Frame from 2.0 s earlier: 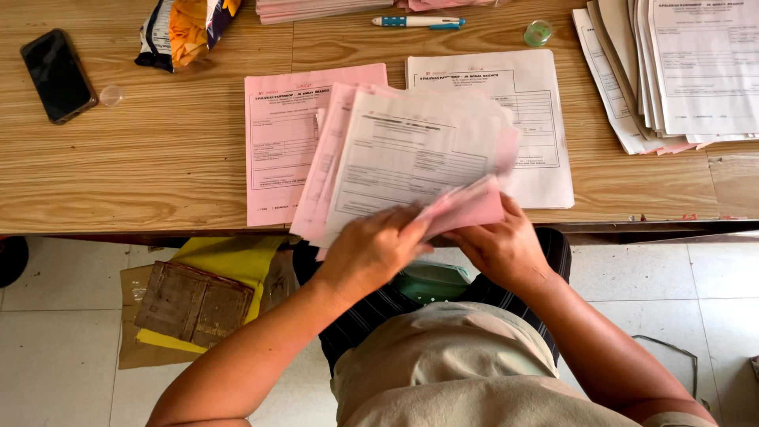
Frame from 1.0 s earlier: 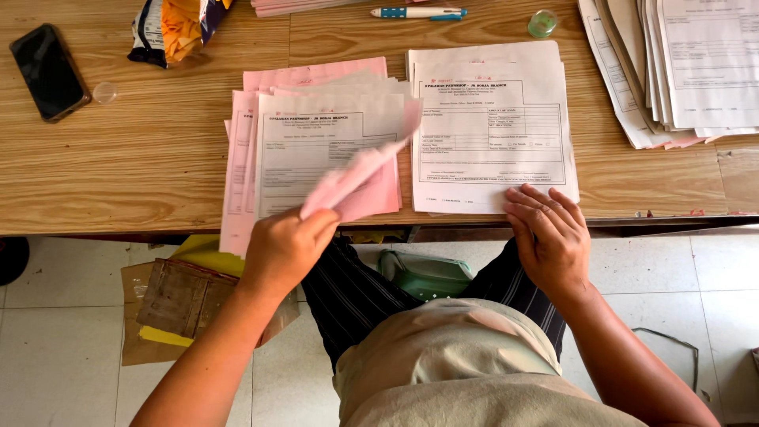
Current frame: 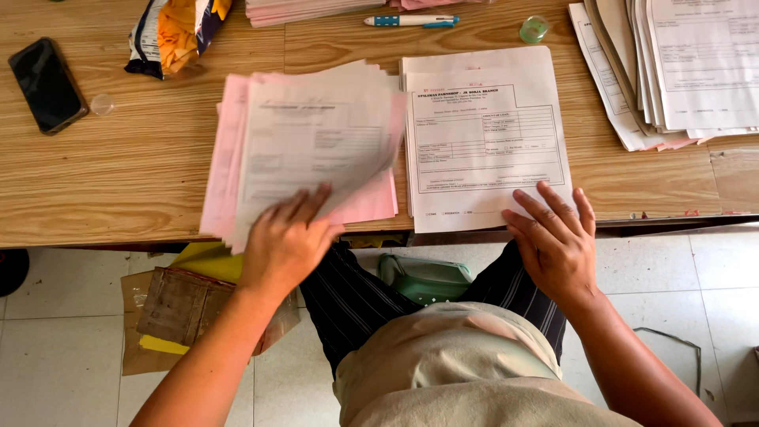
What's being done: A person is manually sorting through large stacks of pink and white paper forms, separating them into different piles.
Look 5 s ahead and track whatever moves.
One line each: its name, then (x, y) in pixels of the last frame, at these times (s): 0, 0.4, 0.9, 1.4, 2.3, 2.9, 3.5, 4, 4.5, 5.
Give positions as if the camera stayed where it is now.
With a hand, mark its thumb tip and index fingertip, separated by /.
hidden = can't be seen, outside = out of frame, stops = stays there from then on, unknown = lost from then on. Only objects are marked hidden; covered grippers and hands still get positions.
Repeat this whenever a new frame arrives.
bundle of pink and white forms: (308, 152) (303, 155) (326, 118) (368, 121) (296, 136) (344, 103) (315, 171) (379, 171) (312, 122) (312, 160)
white paper forms: (486, 148) (458, 137) (449, 152) (484, 134) (465, 135) (485, 135) (483, 143) (478, 154) (487, 141) (483, 135)
left hand: (335, 223)/(329, 205) (326, 211)/(321, 208) (349, 197)/(354, 183) (337, 189)/(376, 162) (325, 197)/(316, 185) (316, 191)/(362, 169) (341, 235)/(332, 224) (404, 254)/(404, 226) (307, 191)/(336, 167) (338, 236)/(330, 227)
right hand: (510, 224)/(506, 216) (475, 212)/(473, 208) (476, 224)/(474, 222) (499, 223)/(511, 189) (483, 210)/(478, 205) (489, 229)/(502, 194) (503, 217)/(495, 206) (439, 236)/(441, 230) (509, 224)/(504, 207) (508, 206)/(500, 200)

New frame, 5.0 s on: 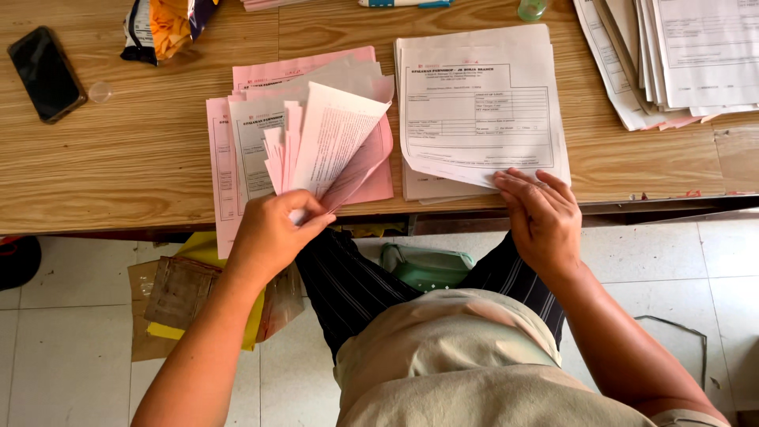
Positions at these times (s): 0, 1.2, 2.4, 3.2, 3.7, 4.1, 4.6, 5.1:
bundle of pink and white forms: (306, 145) (311, 119) (266, 111) (272, 108) (300, 143) (307, 138) (283, 92) (351, 93)
white paper forms: (479, 116) (487, 123) (429, 123) (480, 110) (477, 113) (468, 104) (429, 124) (481, 104)
left hand: (334, 221)/(325, 212) (332, 182)/(338, 163) (295, 178)/(298, 167) (289, 164)/(317, 133) (325, 215)/(316, 209) (335, 212)/(322, 204) (308, 174)/(309, 165) (329, 178)/(365, 135)
right hand: (504, 188)/(497, 183) (509, 205)/(506, 190) (457, 198)/(455, 191) (496, 207)/(502, 174) (501, 189)/(496, 179) (501, 173)/(492, 168) (456, 202)/(455, 197) (475, 201)/(491, 152)

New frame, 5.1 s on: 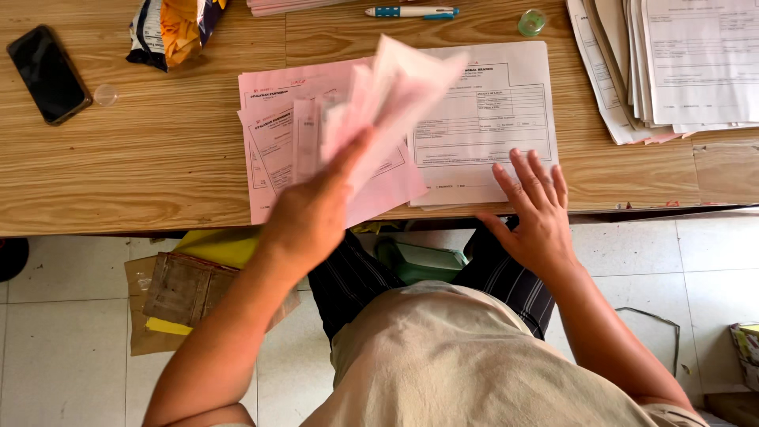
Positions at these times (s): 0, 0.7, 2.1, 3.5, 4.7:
bundle of pink and white forms: (368, 116) (321, 127) (300, 129) (305, 132) (323, 148)
white paper forms: (484, 125) (463, 132) (462, 129) (463, 125) (482, 139)
left hand: (344, 193)/(380, 157) (325, 194)/(347, 161) (323, 191)/(327, 182) (337, 196)/(326, 190) (348, 222)/(348, 211)
right hand: (476, 213)/(493, 169) (471, 206)/(465, 195) (468, 204)/(464, 197) (477, 198)/(472, 189) (496, 210)/(492, 203)

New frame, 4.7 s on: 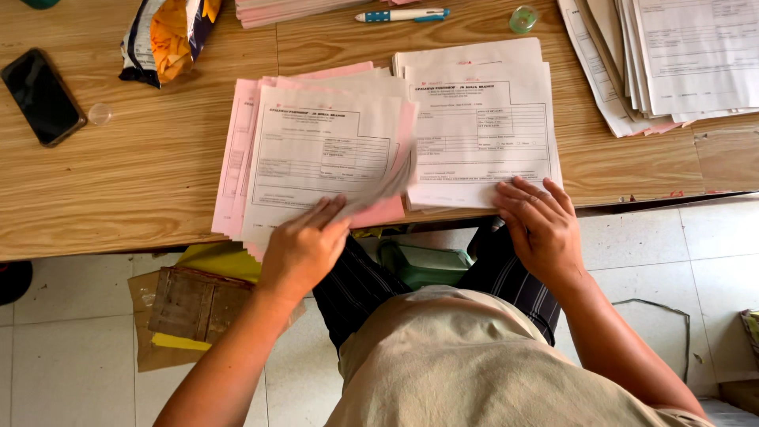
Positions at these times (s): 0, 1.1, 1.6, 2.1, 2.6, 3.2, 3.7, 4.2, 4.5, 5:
bundle of pink and white forms: (320, 154) (337, 115) (314, 151) (361, 144) (317, 91) (304, 145) (327, 140) (309, 128) (375, 145) (286, 85)
white paper forms: (480, 136) (483, 133) (473, 126) (446, 159) (477, 129) (457, 134) (450, 156) (468, 134) (465, 153) (479, 135)
left hand: (349, 228)/(348, 217) (311, 190)/(348, 163) (347, 224)/(333, 216) (392, 224)/(393, 203) (315, 163)/(348, 156) (332, 204)/(334, 201) (342, 200)/(339, 208) (315, 190)/(314, 181) (401, 229)/(403, 203) (301, 167)/(338, 146)
right hand: (499, 207)/(494, 201) (495, 214)/(497, 195) (491, 197)/(485, 193) (429, 228)/(432, 222) (492, 217)/(496, 191) (473, 208)/(472, 205) (491, 214)/(491, 214) (503, 205)/(499, 203) (437, 222)/(440, 217) (491, 218)/(493, 199)

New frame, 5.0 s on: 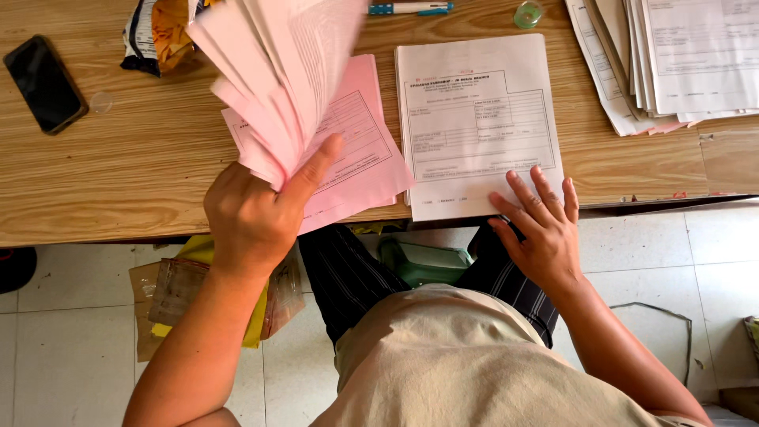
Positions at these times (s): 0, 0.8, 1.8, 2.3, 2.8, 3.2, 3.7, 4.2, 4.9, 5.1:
bundle of pink and white forms: (282, 77) (372, 154) (308, 118) (378, 127) (312, 151) (361, 154) (370, 161) (319, 104) (299, 141) (298, 147)
white paper forms: (479, 133) (482, 133) (444, 143) (474, 131) (474, 142) (475, 138) (482, 135) (478, 124) (452, 124) (454, 122)
left hand: (297, 160)/(334, 139) (405, 233)/(416, 197) (334, 193)/(340, 177) (353, 193)/(386, 174) (329, 223)/(329, 216) (390, 236)/(388, 216) (399, 242)/(402, 215) (314, 170)/(329, 158) (325, 214)/(311, 207) (318, 212)/(313, 203)
right hand: (489, 217)/(492, 198) (430, 223)/(428, 220) (467, 216)/(457, 204) (478, 211)/(489, 174) (500, 212)/(488, 198) (428, 222)/(429, 218) (470, 210)/(467, 201) (488, 209)/(490, 185) (474, 194)/(466, 185) (482, 191)/(474, 184)

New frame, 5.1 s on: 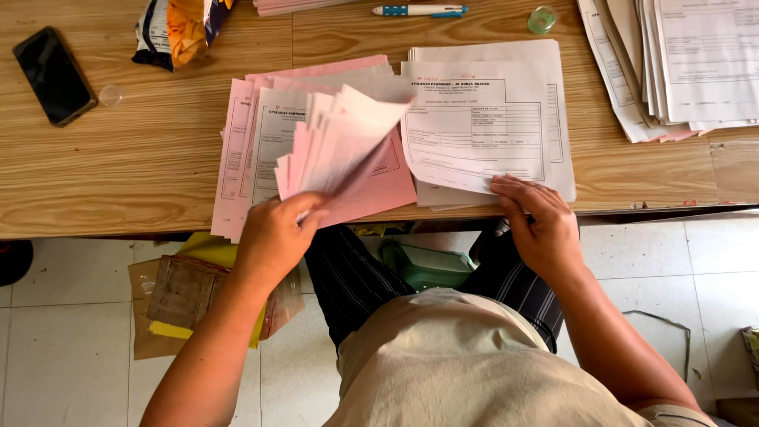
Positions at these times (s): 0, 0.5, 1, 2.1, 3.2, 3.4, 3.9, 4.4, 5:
bundle of pink and white forms: (314, 148) (377, 158) (321, 143) (368, 159) (312, 154) (302, 121) (392, 142) (328, 159) (314, 126)
white paper forms: (472, 128) (494, 143) (491, 142) (476, 163) (492, 141) (480, 148) (495, 155) (488, 148) (468, 138)
left hand: (331, 214)/(327, 204) (388, 231)/(404, 202) (352, 215)/(349, 193) (403, 243)/(406, 212) (341, 232)/(328, 223) (320, 191)/(324, 181) (386, 201)/(416, 171) (362, 226)/(361, 211) (340, 195)/(330, 186)
right hand: (498, 197)/(490, 190) (453, 216)/(458, 192) (495, 216)/(490, 205) (422, 229)/(426, 226) (492, 213)/(502, 215) (469, 221)/(476, 219) (460, 228)/(482, 192) (489, 221)/(499, 224) (478, 207)/(477, 208)

